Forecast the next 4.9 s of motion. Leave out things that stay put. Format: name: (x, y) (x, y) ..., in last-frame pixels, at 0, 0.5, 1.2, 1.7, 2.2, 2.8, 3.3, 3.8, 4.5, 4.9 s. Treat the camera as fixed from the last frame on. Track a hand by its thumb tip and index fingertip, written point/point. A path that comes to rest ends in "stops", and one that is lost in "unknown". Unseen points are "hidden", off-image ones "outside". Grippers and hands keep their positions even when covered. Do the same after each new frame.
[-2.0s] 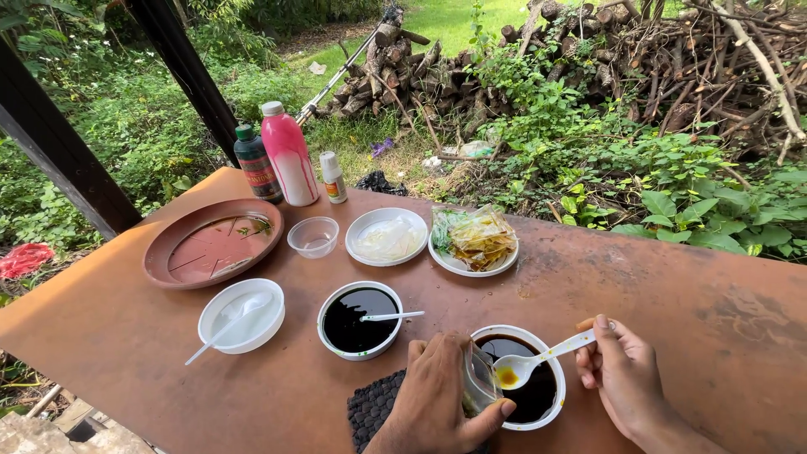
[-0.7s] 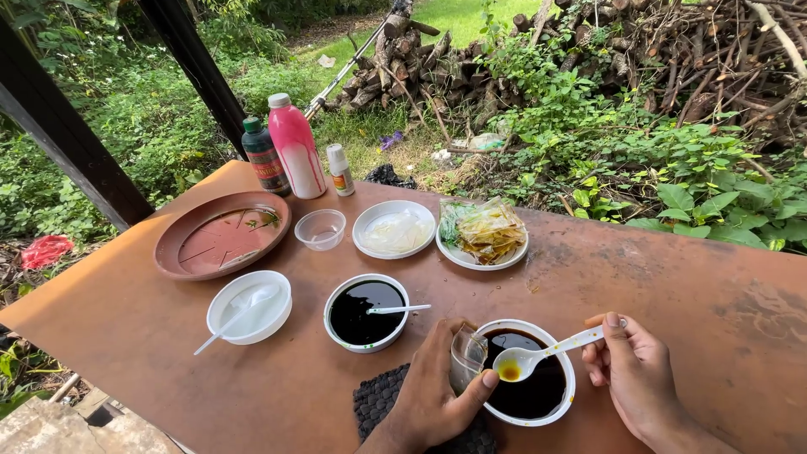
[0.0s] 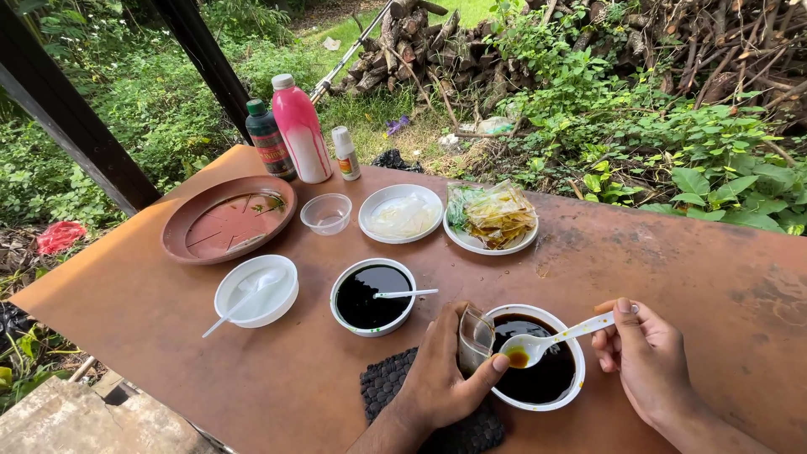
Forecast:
white plastic spoon with yellow stains: (556, 338) (556, 339) (560, 340) (588, 316) (581, 327) (559, 379) (575, 319) (564, 332) stops
small clear plastic cup: (474, 343) (480, 346) (483, 348) (489, 352) (499, 360) (501, 363) (492, 348) stops
left hand: (503, 356)/(479, 324) (512, 362)/(488, 320) (516, 366)/(493, 322) (521, 379)/(502, 316) (532, 393)/(507, 319) (539, 390)/(506, 326) (519, 365)/(492, 323) (514, 359)/(486, 327) (514, 361)/(493, 316) (518, 367)/(493, 317)
right hand: (621, 300)/(596, 317) (620, 302)/(596, 317) (620, 301)/(599, 318) (651, 280)/(629, 293) (644, 289)/(621, 305) (590, 370)/(576, 361) (640, 290)/(617, 302) (622, 300)/(599, 316) stops

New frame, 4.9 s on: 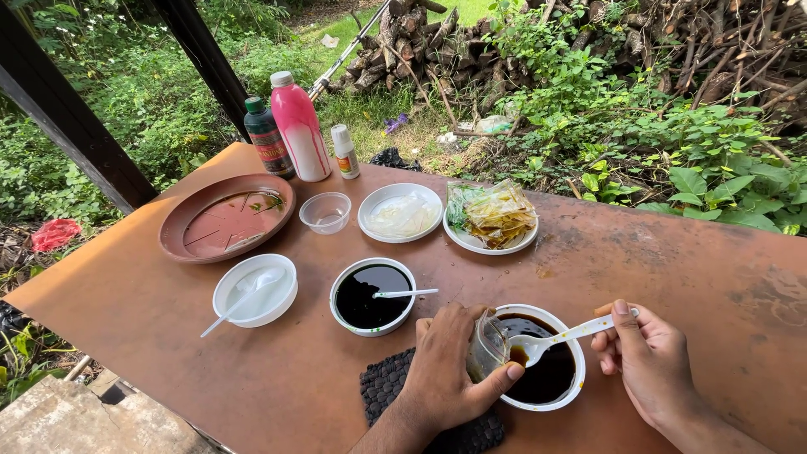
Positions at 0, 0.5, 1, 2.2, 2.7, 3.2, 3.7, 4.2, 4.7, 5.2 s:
white plastic spoon with yellow stains: (564, 335) (569, 330) (585, 315) (594, 315) (565, 327) (565, 331) (567, 339) (568, 346) (571, 352) (572, 339)
right hand: (618, 302)/(597, 319) (625, 298)/(601, 314) (649, 281)/(627, 296) (670, 282)/(641, 292) (624, 299)/(600, 311) (621, 300)/(600, 315) (618, 299)/(597, 322) (615, 302)/(597, 326) (613, 303)/(600, 329) (627, 293)/(606, 317)

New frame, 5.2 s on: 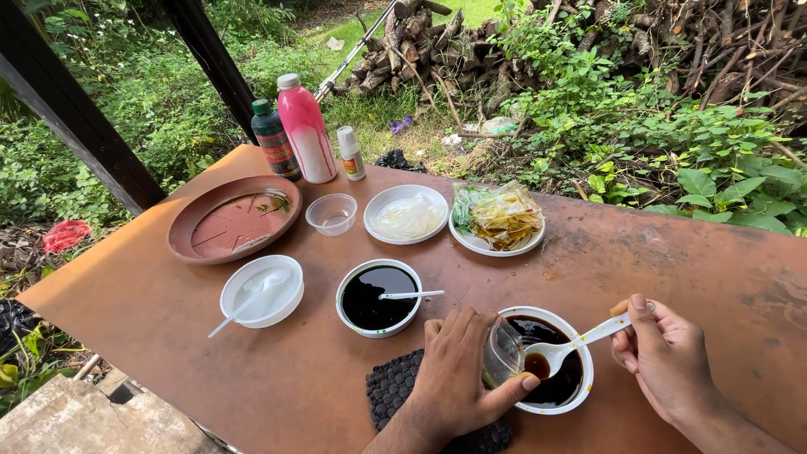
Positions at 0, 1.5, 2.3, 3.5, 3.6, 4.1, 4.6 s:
white plastic spoon with yellow stains: (579, 342) (591, 332) (597, 336) (568, 338) (569, 339) (582, 326) (587, 326)
left hand: (534, 377)/(502, 326) (546, 395)/(505, 339) (540, 388)/(502, 334) (528, 368)/(497, 321) (529, 368)/(499, 321) (532, 374)/(503, 326) (542, 387)/(499, 333)
right hand: (634, 296)/(613, 320) (658, 292)/(632, 305) (673, 295)/(645, 306) (620, 308)/(595, 324) (621, 307)/(595, 324) (646, 292)/(625, 307) (662, 294)/(635, 305)

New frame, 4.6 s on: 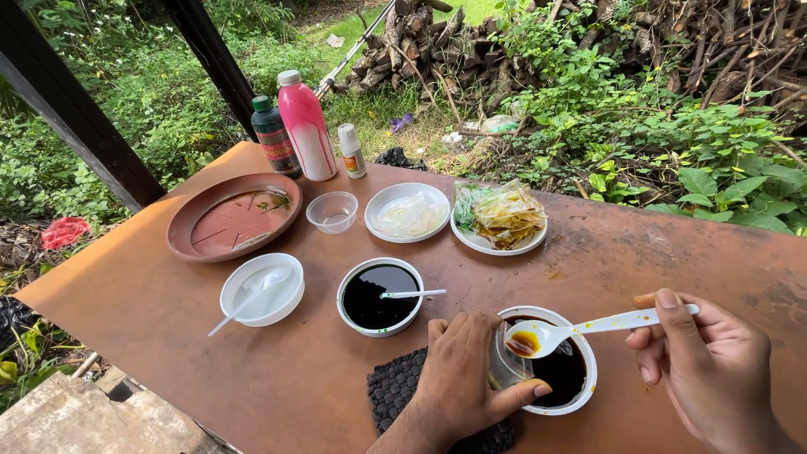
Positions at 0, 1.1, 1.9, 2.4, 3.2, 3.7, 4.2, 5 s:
white plastic spoon with yellow stains: (590, 327) (583, 319) (571, 338) (575, 337) (592, 325) (576, 377) (593, 321) (576, 331)
left hand: (545, 388)/(502, 334) (542, 391)/(497, 336) (532, 375)/(502, 328) (532, 377)/(501, 330) (541, 385)/(500, 337) (545, 392)/(506, 332) (542, 385)/(498, 337) (540, 383)/(499, 336)
right hand: (667, 295)/(639, 306) (654, 293)/(627, 303) (630, 306)/(602, 321) (634, 302)/(611, 321) (671, 294)/(640, 306) (628, 368)/(608, 362) (672, 287)/(643, 304) (646, 301)/(614, 317)

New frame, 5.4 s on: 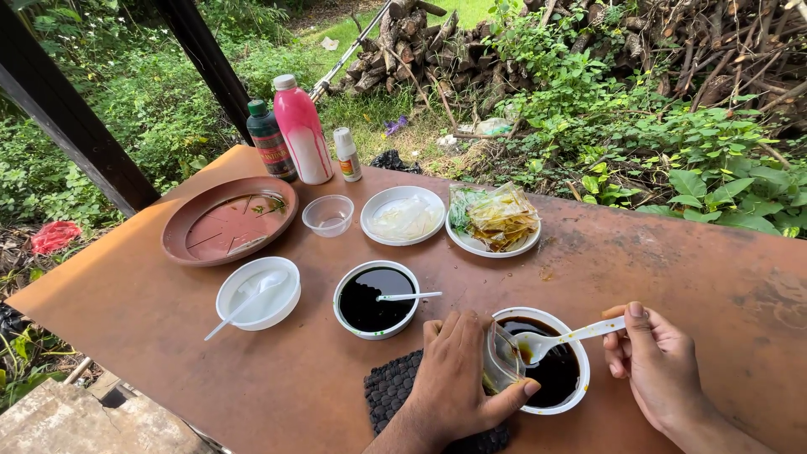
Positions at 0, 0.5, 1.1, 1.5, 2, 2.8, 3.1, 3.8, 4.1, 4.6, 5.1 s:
white plastic spoon with yellow stains: (569, 337) (571, 346) (574, 343) (575, 343) (575, 343) (589, 328) (592, 325) (584, 355) (589, 312) (566, 333) (564, 341)
small clear plastic cup: (502, 358) (502, 358) (501, 357) (502, 358) (503, 357) (503, 358) (505, 360) (506, 362) (464, 334) (474, 342) (484, 346)
left hand: (534, 384)/(492, 339) (533, 382)/(493, 336) (533, 383)/(491, 337) (534, 385)/(493, 338) (533, 384)/(493, 337) (534, 385)/(498, 336) (539, 387)/(497, 339) (540, 390)/(498, 337) (484, 332)/(476, 325) (506, 354)/(476, 322) (518, 362)/(487, 332)
right hand: (633, 304)/(603, 320) (630, 305)/(606, 327) (641, 303)/(612, 324) (643, 302)/(612, 323) (644, 302)/(613, 323) (662, 287)/(635, 307) (673, 284)/(642, 303) (651, 325)/(625, 328) (663, 281)/(636, 295) (636, 300)/(606, 318) (630, 304)/(600, 323)

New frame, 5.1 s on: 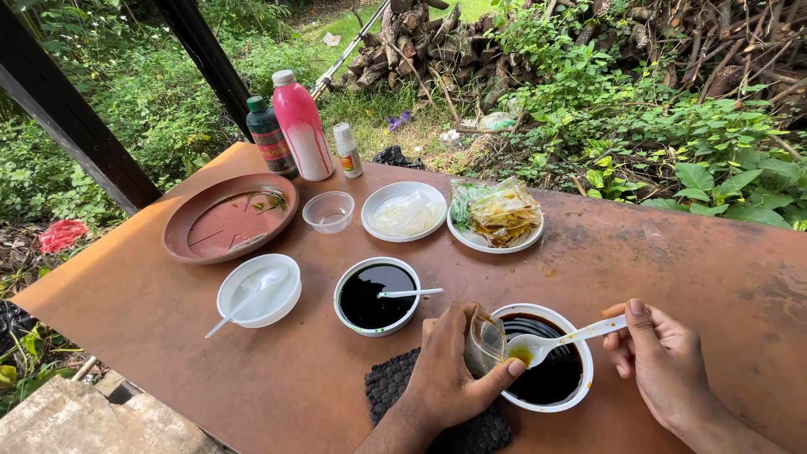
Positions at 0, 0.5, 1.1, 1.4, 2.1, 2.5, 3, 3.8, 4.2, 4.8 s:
white plastic spoon with yellow stains: (566, 338) (568, 346) (581, 322) (591, 311) (572, 368) (590, 307) (568, 329) (565, 338) (565, 339) (572, 344)
small clear plastic cup: (484, 344) (486, 346) (489, 348) (494, 351) (505, 359) (495, 349) stops
left hand: (519, 360)/(488, 330) (523, 362)/(487, 326) (524, 366)/(490, 324) (528, 369)/(493, 323) (544, 390)/(502, 330) (530, 373)/(494, 322) (522, 361)/(487, 321) stops
right hand: (634, 301)/(603, 320) (628, 302)/(603, 326) (647, 286)/(620, 300) (665, 273)/(635, 289) (627, 347)/(602, 347) (672, 272)/(642, 287) (636, 294)/(606, 311) (630, 298)/(601, 319) (629, 298)/(601, 321) (632, 295)/(609, 323)

